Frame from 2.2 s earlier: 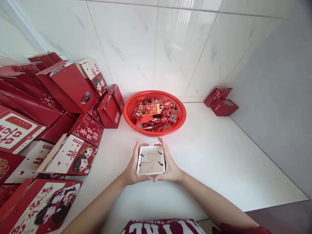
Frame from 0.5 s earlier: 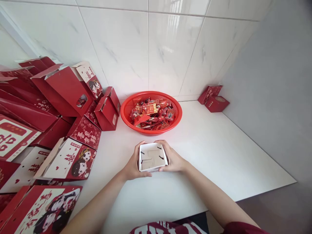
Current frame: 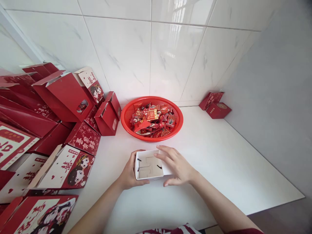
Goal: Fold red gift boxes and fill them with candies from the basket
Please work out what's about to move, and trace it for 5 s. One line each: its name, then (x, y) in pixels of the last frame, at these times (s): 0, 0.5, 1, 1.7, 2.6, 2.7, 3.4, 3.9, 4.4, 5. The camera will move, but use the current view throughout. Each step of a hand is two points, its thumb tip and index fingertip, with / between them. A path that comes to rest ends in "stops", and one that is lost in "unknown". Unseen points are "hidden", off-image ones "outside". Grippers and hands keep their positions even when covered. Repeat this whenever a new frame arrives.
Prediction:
small red gift box with white interior: (149, 165) (157, 157) (156, 158) (153, 158) (154, 156) (154, 156) (155, 156) (155, 156) (155, 157) (160, 167)
dark red candy with white emblem: hidden hidden (157, 121) (150, 159) (151, 159) (151, 158) (151, 159) (151, 159) (150, 159) (152, 164)
red candy with gold label: hidden hidden hidden hidden hidden hidden hidden (163, 117) (157, 151) (162, 167)
left hand: (149, 183)/(144, 153) (157, 173)/(152, 147) (155, 174)/(152, 147) (155, 172)/(149, 146) (155, 172)/(149, 146) (155, 172)/(149, 146) (155, 173)/(149, 147) (155, 173)/(149, 146) (156, 173)/(150, 146) (156, 185)/(153, 151)
right hand: (163, 188)/(155, 155) (155, 124)/(155, 123) (157, 120)/(156, 123) (155, 161)/(158, 165) (148, 130)/(145, 129) (148, 130)/(146, 126) (162, 124)/(160, 122) (169, 113)/(167, 117) (160, 143)/(163, 148) (173, 122)/(175, 130)

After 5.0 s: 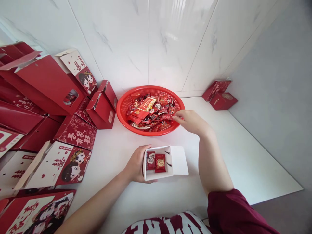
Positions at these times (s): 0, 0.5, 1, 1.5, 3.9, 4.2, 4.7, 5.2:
small red gift box with white interior: (158, 163) (158, 160) (158, 160) (154, 154) (156, 156) (156, 155) (154, 160) (152, 160)
red candy with gold label: (160, 163) (161, 164) (161, 164) (159, 157) (161, 160) (160, 159) hidden hidden
left hand: (154, 181)/(151, 147) (154, 178)/(151, 144) (154, 178)/(151, 144) (154, 172)/(145, 141) (136, 162)/(135, 138) (132, 156)/(133, 150) (144, 166)/(146, 168) (144, 163)/(143, 150)
right hand: (173, 116)/(175, 124) (156, 126)/(159, 131) (156, 125)/(156, 115) (154, 130)/(152, 130) outside (186, 144)/(183, 137) (166, 179)/(159, 163) (160, 161)/(160, 144)

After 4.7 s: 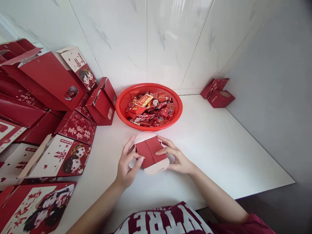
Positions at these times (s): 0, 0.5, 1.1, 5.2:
small red gift box with white interior: (151, 153) (149, 153) (138, 156) hidden
left hand: (141, 158)/(143, 160) (141, 156)/(140, 144) (147, 169)/(143, 147) (145, 149)/(145, 152)
right hand: (161, 170)/(155, 155) (157, 154)/(157, 139) (150, 157)/(148, 144) (161, 80)/(137, 96)

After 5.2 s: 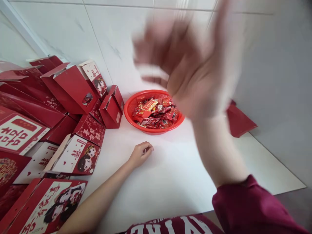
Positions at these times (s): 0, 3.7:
left hand: (152, 150)/(152, 153) (141, 75)/(149, 64)
right hand: (171, 86)/(150, 99) (146, 156)/(146, 156)

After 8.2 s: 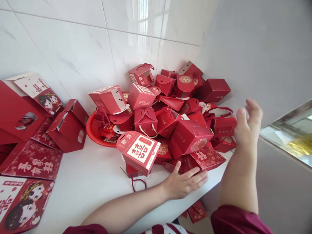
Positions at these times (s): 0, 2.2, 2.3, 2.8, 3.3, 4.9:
red gift box with cream double-happiness panel: (139, 151) (138, 149) (155, 122) (193, 116) stops
large red patterned gift box: hidden (249, 157) (245, 152) hidden hidden (220, 117)
red gift box with gold lettering: (191, 136) (219, 130) (210, 141) hidden hidden (209, 140)
left hand: (192, 183)/(206, 179) (156, 186)/(107, 135) (171, 160)/(117, 101) (183, 155)/(187, 138) (196, 174)/(207, 158) (96, 132)/(86, 126)
right hand: (236, 112)/(251, 100) (250, 176)/(241, 148) (252, 177)/(242, 147) unknown

